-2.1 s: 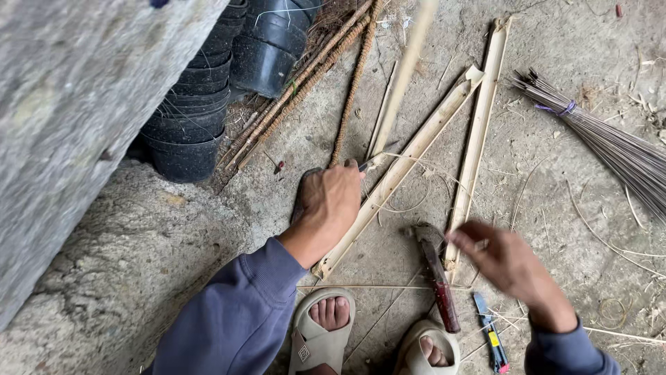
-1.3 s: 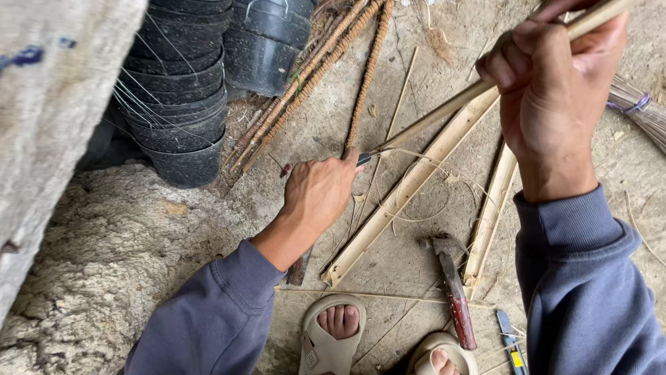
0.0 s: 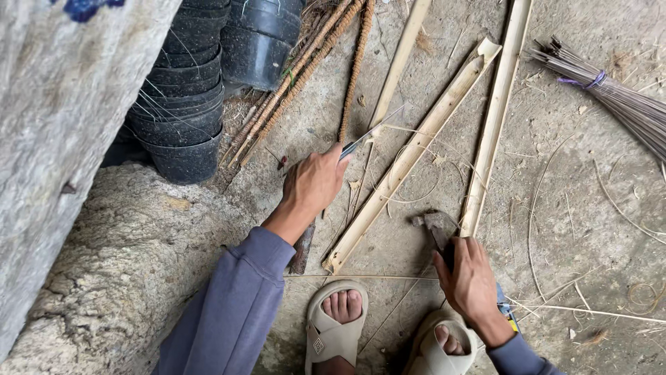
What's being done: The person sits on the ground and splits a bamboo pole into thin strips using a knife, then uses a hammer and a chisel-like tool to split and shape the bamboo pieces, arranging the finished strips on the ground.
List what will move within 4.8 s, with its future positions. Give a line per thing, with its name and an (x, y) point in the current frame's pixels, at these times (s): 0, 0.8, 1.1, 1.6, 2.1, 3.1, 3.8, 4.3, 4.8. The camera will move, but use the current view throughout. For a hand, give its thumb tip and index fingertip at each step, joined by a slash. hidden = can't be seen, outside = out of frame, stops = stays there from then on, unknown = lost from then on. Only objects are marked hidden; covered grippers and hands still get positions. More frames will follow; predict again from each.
split bamboo slat: (401, 57) (389, 63) (380, 57) (412, 57) (440, 56) (317, 63) (287, 67) (266, 73) (223, 99)
black-handled knife: (359, 142) (356, 151) (357, 149) (362, 154) (363, 159) (348, 180) (349, 178) (349, 182) (350, 177)
red-handled claw hammer: (447, 255) (431, 148) (415, 157) (427, 156) (410, 161) (403, 165) (395, 166) (411, 166) (398, 168)
left hand: (344, 158)/(343, 153) (347, 166)/(344, 163) (348, 168)/(346, 163) (355, 173)/(349, 164) (354, 172)/(350, 164) (351, 185)/(346, 195) (352, 186)/(346, 198) (353, 188)/(348, 194) (351, 187)/(350, 191)
right hand: (435, 254)/(453, 243) (420, 153)/(427, 141) (407, 158)/(411, 155) (418, 157)/(423, 157) (402, 160)/(406, 157) (395, 177)/(406, 164) (389, 181)/(403, 171) (395, 177)/(413, 163) (392, 184)/(402, 180)

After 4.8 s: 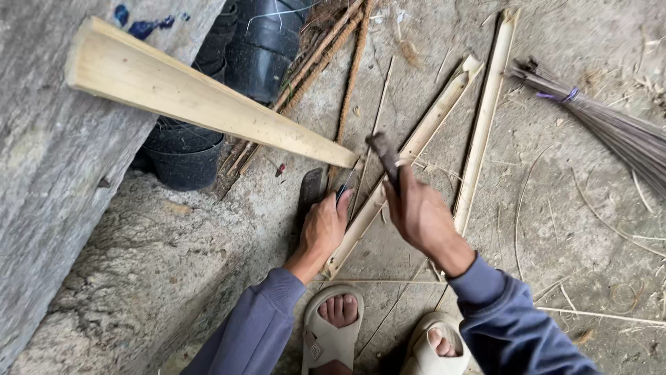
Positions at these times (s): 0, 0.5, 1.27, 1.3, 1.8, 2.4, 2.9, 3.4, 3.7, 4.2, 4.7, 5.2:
split bamboo slat: (224, 109) (228, 116) (231, 161) (222, 163) (231, 169) (236, 255) (259, 250) (304, 237) (423, 194) outside (603, 326) (619, 340)
black-handled knife: (346, 184) (344, 190) (344, 184) (343, 182) (343, 187) (348, 196) (377, 207) (473, 221) (577, 261) outside outside outside
red-handled claw hammer: (392, 175) (407, 177) (382, 178) (383, 174) (395, 175) (446, 245) (448, 265) (451, 273) stops
left hand: (346, 194)/(345, 198) (350, 192)/(341, 202) (345, 192)/(338, 202) (344, 192)/(337, 202) (348, 190)/(338, 200) (348, 202)/(346, 190) (375, 216)/(372, 218) (460, 243)/(459, 247) (535, 296)/(548, 292) (654, 351)/(592, 298) (558, 323)/(495, 315) (574, 358)/(498, 327)
right hand: (386, 191)/(395, 187) (388, 185)/(402, 174) (380, 188)/(393, 183) (381, 188)/(395, 184) (382, 191)/(397, 181) (424, 249)/(434, 226) (438, 277)/(454, 270) (475, 282)/(483, 258) (552, 301)/(528, 279) outside outside outside

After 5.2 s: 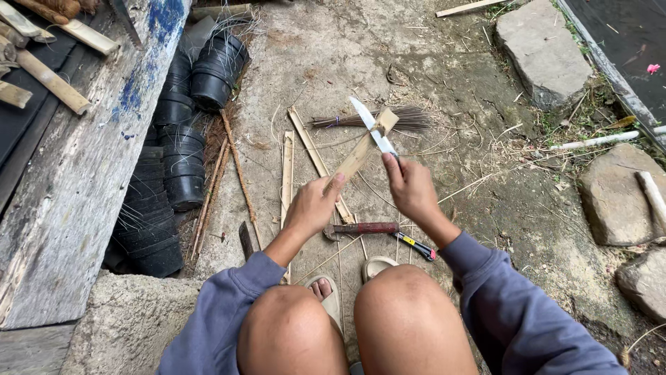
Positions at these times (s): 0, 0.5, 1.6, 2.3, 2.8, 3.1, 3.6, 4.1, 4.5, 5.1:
split bamboo slat: (354, 161) (353, 158) (328, 146) (328, 161) (350, 170) (350, 176) (343, 195) (335, 199) (328, 208) (317, 196)
black-handled knife: (380, 139) (377, 138) (325, 153) (380, 113) (359, 152) (354, 159) (344, 176) (352, 176) (350, 179) (352, 163)
left hand: (343, 177)/(338, 202) (344, 174)/(335, 200) (318, 165)/(316, 180) (340, 180)/(327, 199) (358, 180)/(354, 194) (356, 189)/(353, 206) (349, 203)/(347, 208) (326, 224)/(320, 236) (314, 174)/(321, 172) (295, 158)/(304, 163)
right hand: (383, 157)/(392, 186) (382, 156)/(388, 185) (324, 175)/(338, 185) (401, 131)/(421, 148) (372, 164)/(402, 163) (370, 170)/(394, 165) (356, 184)/(379, 180) (368, 186)/(393, 186) (360, 188)/(385, 183) (357, 243)/(354, 209)

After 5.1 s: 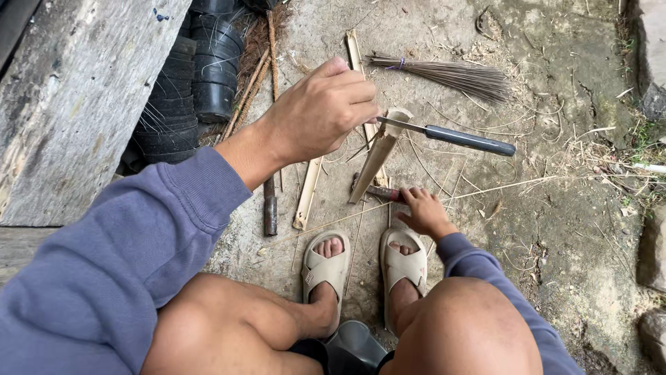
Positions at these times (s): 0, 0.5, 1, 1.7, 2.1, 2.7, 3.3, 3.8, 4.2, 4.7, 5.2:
black-handled knife: (432, 131) (430, 114) (414, 116) (418, 121) (430, 123) (419, 110) (390, 124) (386, 117) (389, 110) (403, 102) (397, 103)
red-handled claw hammer: (387, 194) (445, 203) (493, 157) (489, 155) (480, 93) (451, 93) (438, 124) (434, 114) (434, 108) (471, 129) (465, 136)
left hand: (363, 105)/(371, 113) (369, 92)/(374, 103) (385, 98)/(378, 112) (381, 109)/(374, 117) (368, 115)/(370, 125) (387, 134)/(385, 123) (389, 131)/(378, 109) (379, 129)/(366, 122) (368, 113)/(364, 115) (374, 110)/(369, 115) (369, 104)/(364, 115)
right hand: (386, 211)/(393, 174) (452, 232)/(455, 211) (497, 194)/(523, 185) (495, 189)/(519, 181) (470, 131)/(500, 120) (451, 110)/(467, 102) (458, 131)/(460, 120) (446, 123)/(454, 111) (433, 121)/(450, 106) (466, 166)/(496, 148) (470, 169)/(509, 178)

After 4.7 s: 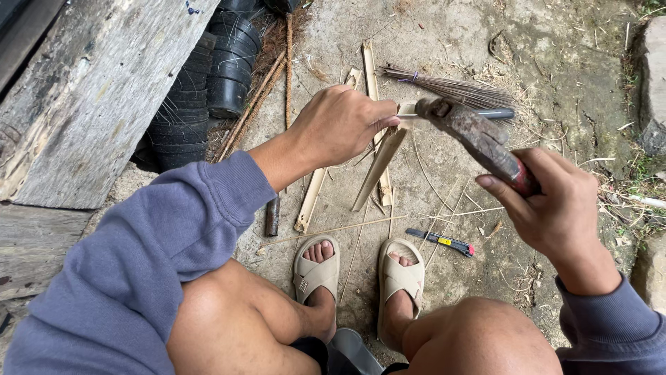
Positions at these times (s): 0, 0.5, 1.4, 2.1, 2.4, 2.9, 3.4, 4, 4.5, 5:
split bamboo slat: (381, 164) (380, 162) (381, 163) (381, 165) (381, 167) (385, 137) (385, 137) (385, 137) (386, 145) (373, 190)
black-handled knife: (421, 116) (415, 116) (427, 125) (422, 127) (435, 127) (404, 159) (356, 120) (409, 206) (446, 198) (382, 175)
red-handled claw hammer: (487, 148) (482, 155) (490, 150) (484, 159) (476, 158) (513, 155) (488, 213) (480, 205) (473, 197) (473, 197)
left hand: (392, 121)/(386, 125) (388, 114)/(382, 125) (386, 124)/(381, 129) (389, 130)/(380, 131) (387, 131)/(384, 135) (371, 158)/(367, 161) (337, 139)/(336, 155) (387, 212)/(387, 223) (381, 173)/(370, 163) (365, 206)/(375, 214)
right hand: (478, 183)/(509, 169) (481, 187)/(519, 198) (489, 184)/(529, 193) (492, 189)/(525, 198) (491, 188)/(528, 195) (507, 189)/(542, 205) (484, 227)/(488, 246) (422, 211)/(428, 194) (447, 208)/(446, 217) (406, 187)/(396, 165)

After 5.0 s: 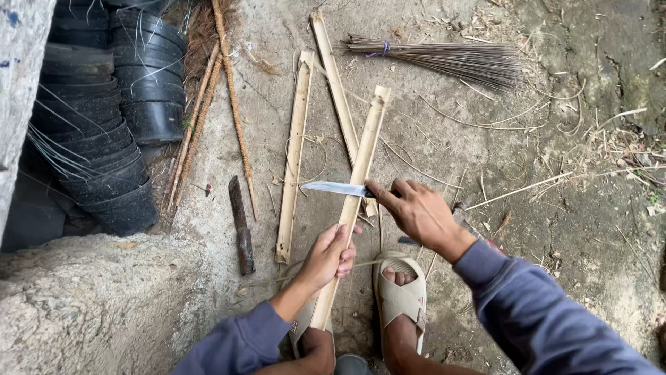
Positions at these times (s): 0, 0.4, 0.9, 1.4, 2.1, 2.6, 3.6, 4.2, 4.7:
split bamboo slat: (351, 208) (357, 209) (340, 216) (329, 225) (331, 230) (326, 234) (322, 234) (327, 226) (333, 236)
black-handled knife: (359, 191) (418, 123) (399, 143) (399, 143) (407, 154) (392, 174) (444, 133) (406, 148) (394, 138)
left hand: (345, 229)/(358, 235) (339, 241)/(346, 257) (323, 249)/(328, 263) (310, 253)/(316, 268) (308, 257)/(312, 277) (301, 265)/(313, 282) (303, 260)/(307, 274) (306, 258)/(310, 270) (309, 265)/(311, 274)
right hand: (389, 201)/(373, 177) (437, 144)/(428, 128) (405, 172)/(393, 162) (422, 156)/(422, 140) (419, 168)/(419, 153) (411, 194)/(409, 173) (453, 157)/(439, 170) (412, 166)/(415, 180) (401, 157)/(402, 157)

